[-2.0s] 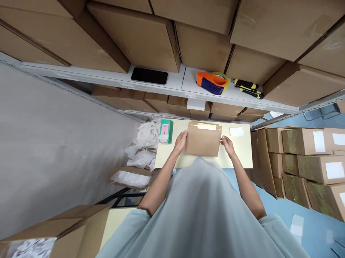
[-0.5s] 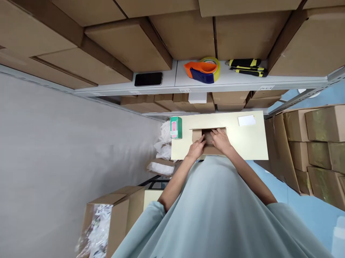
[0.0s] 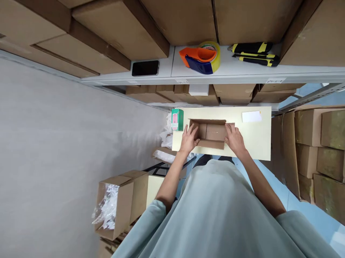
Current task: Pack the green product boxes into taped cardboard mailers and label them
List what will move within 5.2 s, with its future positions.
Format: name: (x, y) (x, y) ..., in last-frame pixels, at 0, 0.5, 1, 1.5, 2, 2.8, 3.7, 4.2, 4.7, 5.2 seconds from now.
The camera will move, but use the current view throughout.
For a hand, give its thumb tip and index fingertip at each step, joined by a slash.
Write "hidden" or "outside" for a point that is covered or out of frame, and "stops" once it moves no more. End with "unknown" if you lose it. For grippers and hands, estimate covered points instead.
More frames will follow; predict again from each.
small brown cardboard mailer box: (209, 133) (192, 155) (130, 219) (113, 244) outside stops
long clear plastic wrap: hidden hidden hidden hidden (103, 209) outside outside outside outside outside
large white paper sheet: hidden hidden hidden hidden hidden hidden outside outside (69, 232) (97, 197)
left hand: (198, 139)/(198, 128) (187, 154)/(182, 139) (151, 211)/(135, 208) (143, 226)/(126, 231) (112, 233)/(101, 233) (92, 245)/outside outside/(91, 256) outside outside outside
right hand: (226, 137)/(223, 124) (211, 149)/(208, 136) (154, 189)/(145, 181) (133, 209)/(130, 205) (103, 214)/(102, 210) outside (103, 217)/(107, 215) (106, 213)/(104, 212) (108, 198)/(110, 196) (95, 235)/(78, 241)

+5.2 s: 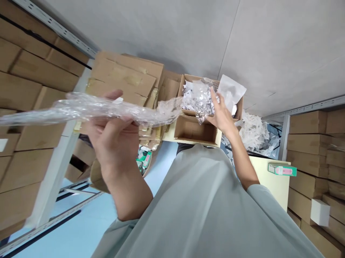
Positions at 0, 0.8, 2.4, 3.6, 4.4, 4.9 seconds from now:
small brown cardboard mailer box: (196, 129) (196, 129) (196, 129) (250, 203) (287, 225) (289, 224)
long clear plastic wrap: (119, 111) (199, 139) (197, 132) (230, 174) (252, 192) (247, 191)
left hand: (133, 113)/(118, 95) (195, 139)/(192, 141) (192, 136)/(194, 133) (234, 175)/(233, 175) (281, 196)/(278, 193) (272, 174)/(272, 166)
right hand: (209, 114)/(208, 96) (199, 148)/(200, 133) (200, 137)/(199, 136) (249, 220)/(246, 217) (283, 242)/(278, 241) (295, 250)/(287, 248)

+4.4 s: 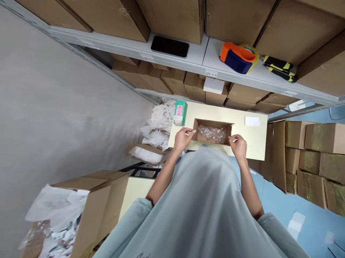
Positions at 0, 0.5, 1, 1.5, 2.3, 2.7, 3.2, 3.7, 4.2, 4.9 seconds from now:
small brown cardboard mailer box: (212, 134) (212, 132) (212, 134) (214, 133) (214, 134) (215, 135) (168, 169) (114, 231) (90, 251) outside
green product box with pink panel: (180, 113) (180, 112) (198, 109) (215, 133) (213, 132) (212, 134) (162, 172) (101, 245) outside outside
long clear plastic wrap: (212, 133) (212, 137) (212, 137) (212, 137) (212, 137) (212, 137) (188, 158) (158, 188) (149, 197) hidden
large white paper sheet: (57, 206) (57, 206) (57, 206) (57, 206) (57, 206) (57, 206) (57, 206) (57, 206) (57, 206) (62, 243)
left hand: (192, 130)/(191, 130) (183, 122)/(176, 120) (193, 132)/(186, 119) (201, 138)/(206, 128) (198, 132)/(202, 125) (193, 133)/(193, 135) (144, 187)/(146, 188) outside outside outside
right hand: (230, 137)/(231, 139) (232, 131)/(233, 135) (222, 132)/(221, 130) (228, 141)/(230, 126) (229, 136)/(229, 132) (236, 138)/(236, 140) (187, 157)/(191, 157) (124, 203)/(133, 198) (71, 226)/(74, 212) outside

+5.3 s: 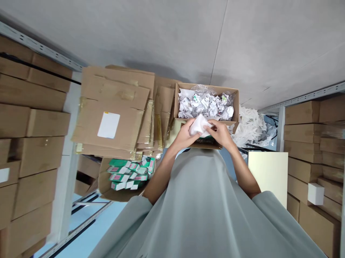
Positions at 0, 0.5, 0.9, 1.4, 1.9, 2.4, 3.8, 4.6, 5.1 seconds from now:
large white paper sheet: (200, 126) (196, 136) (200, 139) (205, 129) (202, 133) (201, 134) hidden (201, 136) (201, 136)
small white paper scrap: hidden hidden hidden hidden (186, 96) (186, 98) (213, 135) (228, 128) (218, 133)
small clear plastic piece: hidden hidden hidden hidden hidden hidden (203, 136) (186, 115) (205, 103)
left hand: (202, 133)/(201, 124) (189, 134)/(194, 133) (196, 139)/(198, 140) (196, 140)/(202, 128) (193, 123)/(197, 121) (192, 99)/(193, 98) (206, 141)/(208, 129) (189, 126)/(184, 121) (200, 109)/(204, 103)
right hand: (204, 127)/(203, 123) (202, 134)/(199, 132) (204, 142)/(199, 138) (202, 141)/(198, 133) (209, 137)/(204, 134) (210, 135)/(204, 132) (212, 136)/(213, 134) (232, 135)/(231, 134) unknown

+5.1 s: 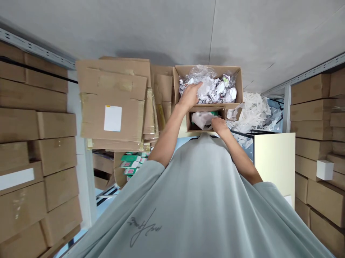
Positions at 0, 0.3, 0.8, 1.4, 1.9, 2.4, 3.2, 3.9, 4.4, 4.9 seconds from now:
small brown cardboard mailer box: (205, 120) (206, 120) (208, 122) (262, 157) (290, 189) (283, 184) stops
green product box with pink panel: (215, 113) (224, 122) (238, 135) (252, 148) (286, 181) hidden hidden hidden hidden hidden
large white paper sheet: (203, 120) (203, 120) (207, 123) (260, 155) (290, 188) (284, 184) hidden hidden hidden hidden
small white paper scrap: (221, 115) (216, 119) (219, 126) (265, 164) (288, 196) hidden hidden hidden hidden hidden
orange and blue tape dispenser: hidden hidden hidden outside outside outside outside outside outside (326, 199)
left hand: (201, 92)/(204, 85) (187, 112)/(182, 104) (187, 126)/(186, 128) (247, 145)/(245, 146) (285, 172)/(284, 172) (279, 180)/(285, 175) (284, 174)/(284, 173) (313, 185)/(310, 184) outside (318, 197)/(315, 196)

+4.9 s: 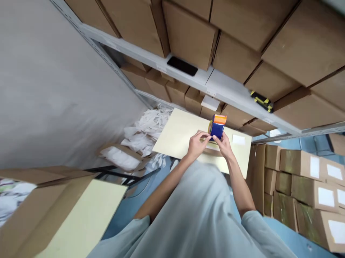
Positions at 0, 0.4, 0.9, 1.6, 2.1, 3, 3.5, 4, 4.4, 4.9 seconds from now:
orange and blue tape dispenser: (218, 127) (211, 138) (211, 147) (211, 153) (215, 141) (213, 141) (218, 144) (249, 154) (241, 156) (241, 155)
left hand: (209, 137)/(210, 137) (208, 150)/(207, 149) (207, 142)/(206, 134) (204, 142)/(203, 144) (190, 135)/(190, 138) (194, 142)/(192, 139) (200, 138)/(199, 139) unknown
right hand: (213, 135)/(214, 130) (209, 145)/(206, 143) (206, 156)/(206, 147) (210, 164)/(212, 158) (213, 147)/(220, 150) (211, 144)/(219, 149) (217, 145)/(220, 147) (247, 151)/(255, 158) (237, 161)/(239, 161) (236, 160)/(236, 159)

